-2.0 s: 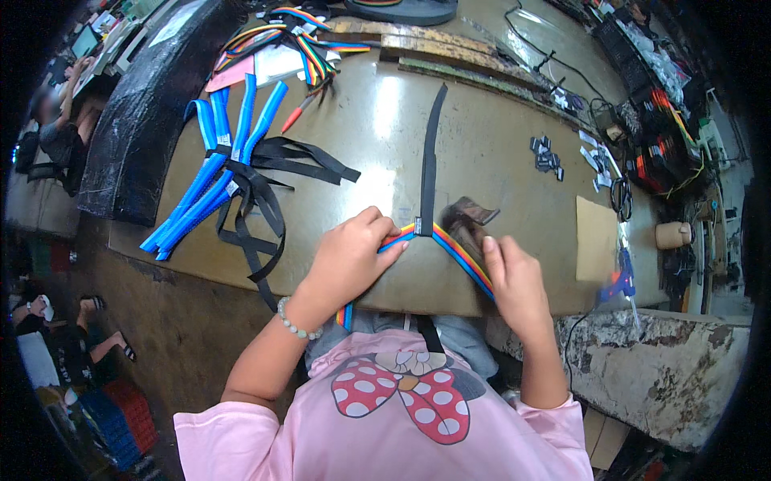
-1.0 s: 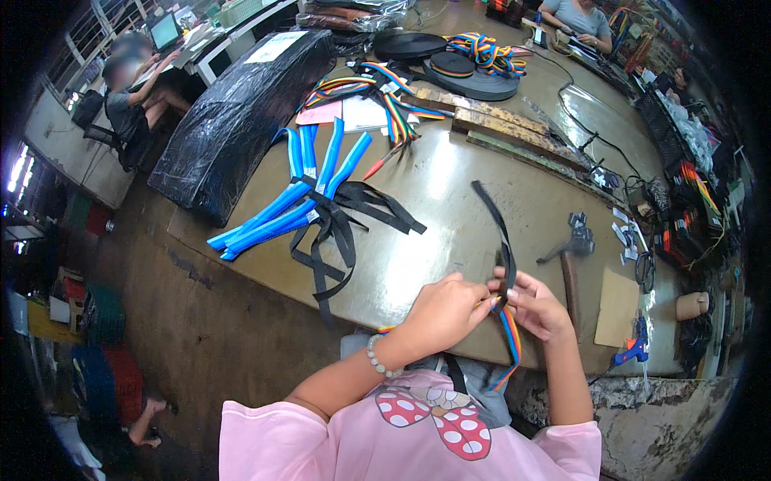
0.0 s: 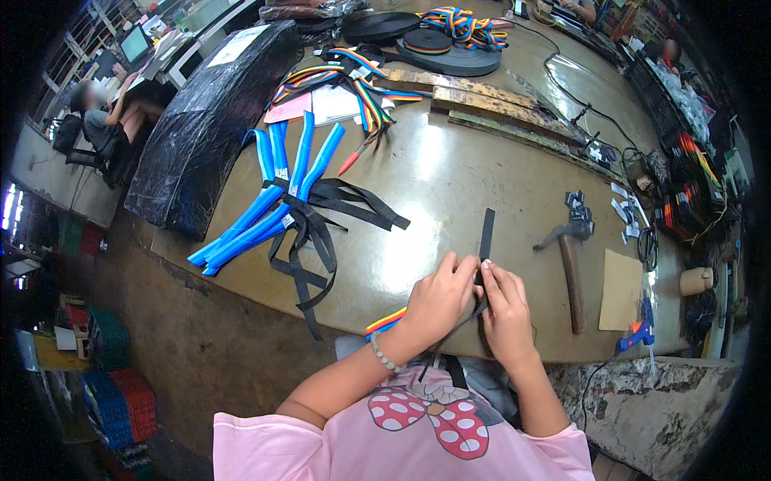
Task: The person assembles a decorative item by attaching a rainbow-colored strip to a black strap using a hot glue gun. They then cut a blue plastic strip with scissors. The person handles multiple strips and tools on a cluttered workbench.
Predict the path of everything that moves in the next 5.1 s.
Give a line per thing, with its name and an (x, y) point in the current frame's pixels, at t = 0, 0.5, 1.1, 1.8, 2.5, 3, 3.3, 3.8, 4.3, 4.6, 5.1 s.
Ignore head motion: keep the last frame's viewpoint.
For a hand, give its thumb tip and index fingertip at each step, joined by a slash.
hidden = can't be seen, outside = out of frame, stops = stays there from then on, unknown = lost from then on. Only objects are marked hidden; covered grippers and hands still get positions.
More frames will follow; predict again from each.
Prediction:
blue hot glue gun: (642, 329) (642, 329) (642, 329) (642, 329) (649, 312) (539, 269) (531, 299) (640, 308) stops
small white printed label: hidden hidden hidden hidden hidden hidden hidden (434, 307) (493, 311) (490, 325) (490, 318)
left hand: (471, 280)/(472, 266) (469, 286)/(484, 260) (469, 289)/(483, 272) (467, 291)/(482, 272) (457, 290)/(462, 279) (457, 289)/(462, 279) (458, 289)/(461, 280) (394, 261)/(451, 239) (470, 319)/(473, 311) (477, 316)/(481, 311) (479, 316)/(479, 306)
right hand: (491, 299)/(484, 266) (495, 306)/(483, 283) (490, 325)/(475, 309) (639, 330)/(632, 349) (635, 310)/(649, 313) (531, 285)/(555, 255) (523, 317)/(543, 284) (629, 324)/(626, 341) (511, 314)/(505, 308) (500, 320)/(483, 301) (498, 328)/(490, 306)

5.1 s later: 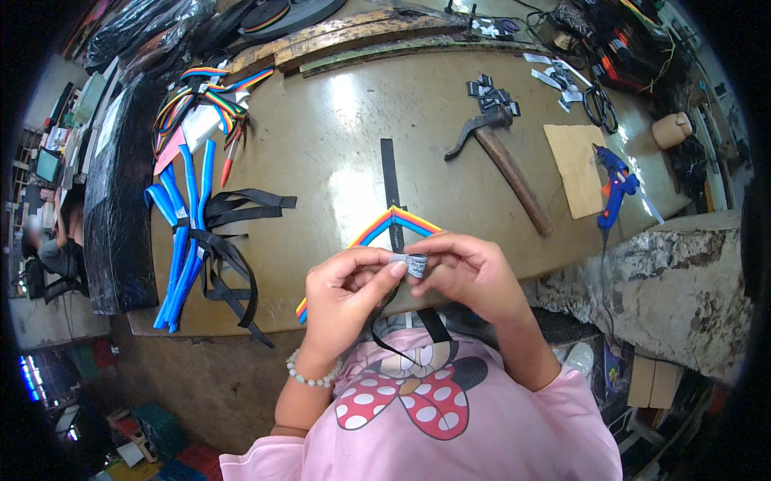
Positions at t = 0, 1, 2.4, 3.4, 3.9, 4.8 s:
wooden-handled hammer: (501, 160) (501, 160) (501, 160) (501, 160) (426, 238) (502, 172)
small white printed label: (412, 265) (401, 218) (395, 216) (407, 222) stops
left hand: (398, 267)/(396, 255) (394, 219)/(378, 224) (388, 235)/(381, 225) (395, 225)/(393, 207) (344, 219)/(344, 211) (381, 234)/(368, 222)
right hand: (424, 273)/(408, 250) (410, 223)/(424, 228) (411, 227)/(415, 220) (410, 123)/(408, 103) (449, 228)/(469, 228) (506, 187)/(527, 185)

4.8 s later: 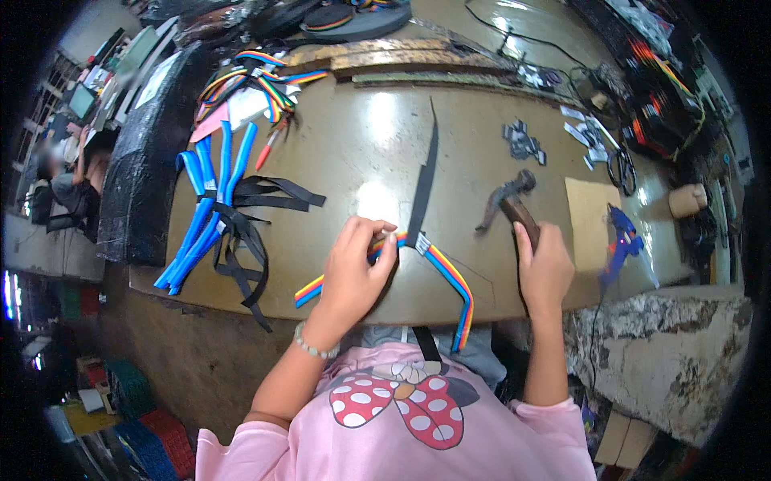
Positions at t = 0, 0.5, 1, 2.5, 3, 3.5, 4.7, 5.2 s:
wooden-handled hammer: (519, 215) (530, 221) (529, 226) (536, 232) (537, 230) (537, 231) (521, 223) (521, 223)
rainbow strip with black strap: (411, 238) (446, 171) (258, 62) (258, 62) (258, 62) (258, 62) hidden hidden
small white printed label: (423, 244) (449, 185) hidden hidden hidden hidden hidden hidden
pink paper slips: (210, 123) (210, 123) (210, 123) (210, 123) (227, 125) (216, 131) (166, 105) (378, 127)
left hand: (398, 250)/(388, 236) (403, 175)/(406, 152) (219, 57)/(211, 47) (147, 188)/(207, 130) (215, 134)/(217, 124) (239, 152)/(223, 141) (136, 187)/(128, 169) (307, 156)/(332, 146)
right hand: (520, 230)/(540, 231) (530, 230)/(548, 232) (531, 237)/(550, 235) (535, 242)/(552, 242) (529, 235)/(551, 241) (524, 231)/(548, 242) (437, 249)/(438, 188) (391, 141)/(387, 126)

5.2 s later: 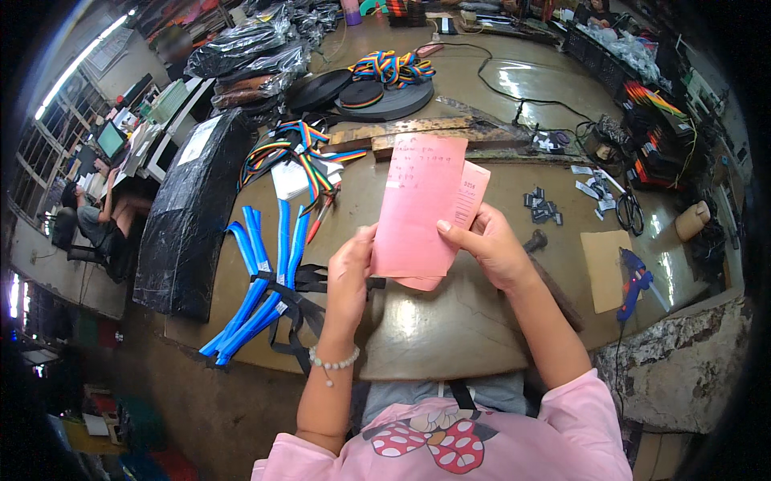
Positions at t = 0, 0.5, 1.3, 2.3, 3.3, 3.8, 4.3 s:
pink paper slips: (424, 209) (441, 235) (439, 240) (264, 189) stops
bunch of blue strips with black straps: (272, 286) (272, 286) (272, 286) (272, 286) (283, 296) (377, 266) (384, 239)
left hand: (365, 235)/(383, 225) (414, 241)/(410, 231) (407, 239)/(407, 231) (245, 196)/(249, 194) (297, 323)/(264, 294) (359, 292)/(361, 264) (383, 242)/(374, 221)
right hand: (438, 223)/(431, 208) (457, 223)/(450, 214) (455, 229)/(449, 218) (447, 245)/(443, 228) (481, 412)/(468, 405) unknown

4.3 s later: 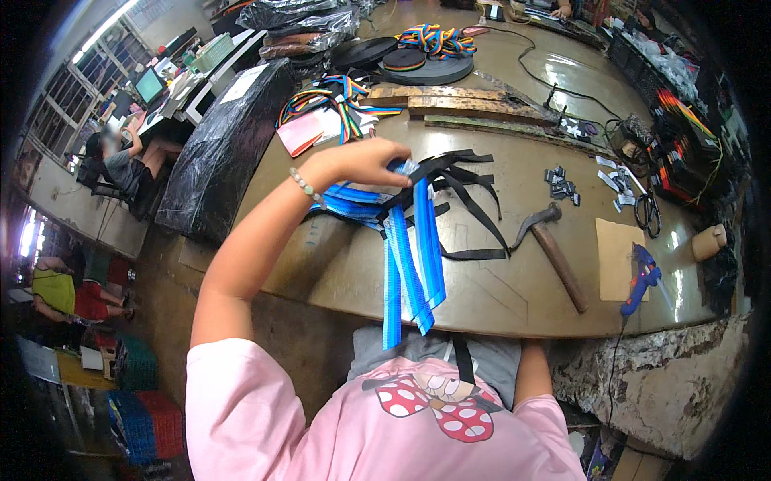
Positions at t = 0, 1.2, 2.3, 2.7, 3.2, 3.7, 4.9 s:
bunch of blue strips with black straps: (407, 186) (391, 188) (378, 206) (383, 206) (400, 193) (418, 217) (454, 91)
black-handled scissors: (646, 208) (646, 208) (646, 208) (646, 208) (646, 208) (650, 205) (586, 276)
left hand: (406, 188)/(400, 169) (383, 201)/(377, 191) (375, 225)/(354, 212) (369, 222)/(362, 206) (398, 213)/(376, 194) (407, 254)/(397, 222) (438, 96)/(431, 66)

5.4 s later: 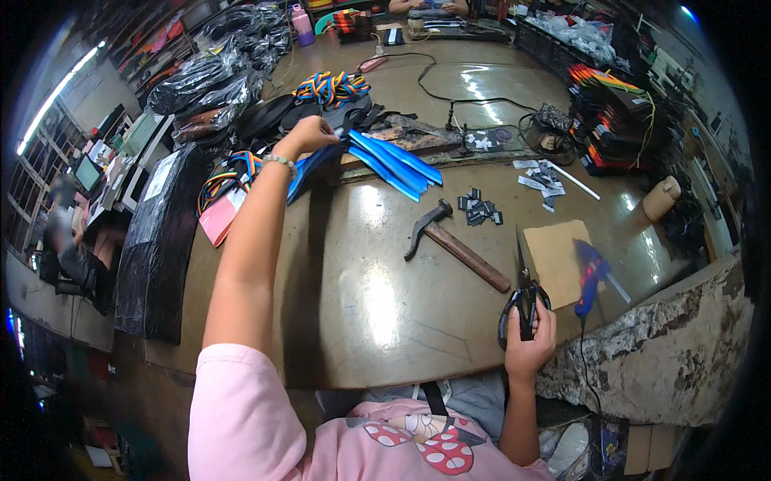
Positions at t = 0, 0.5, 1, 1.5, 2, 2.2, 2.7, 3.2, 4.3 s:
single blue strip with black strap: hidden (328, 232) (333, 276) (317, 318) (323, 319) (318, 318) (326, 315) (325, 320) (328, 329)
black-handled scissors: (526, 292) (527, 293) (500, 309) (416, 392) (378, 377) (375, 376) (367, 371) (359, 373) (372, 388)
left hand: (336, 139)/(327, 132) (300, 233)/(312, 210) (327, 295)/(329, 281) (340, 336)/(327, 321) (324, 321)/(316, 323) (318, 326)/(313, 314) (335, 316)/(325, 318) (313, 319)/(308, 331) (328, 335)/(318, 333)
right hand: (515, 313)/(536, 298) (516, 312)/(538, 298) (495, 331)/(510, 312) (439, 394)/(406, 426) (393, 370)/(376, 413) (389, 366)/(371, 408) (380, 364)/(361, 404) (369, 369)/(356, 404) (377, 393)/(374, 421)

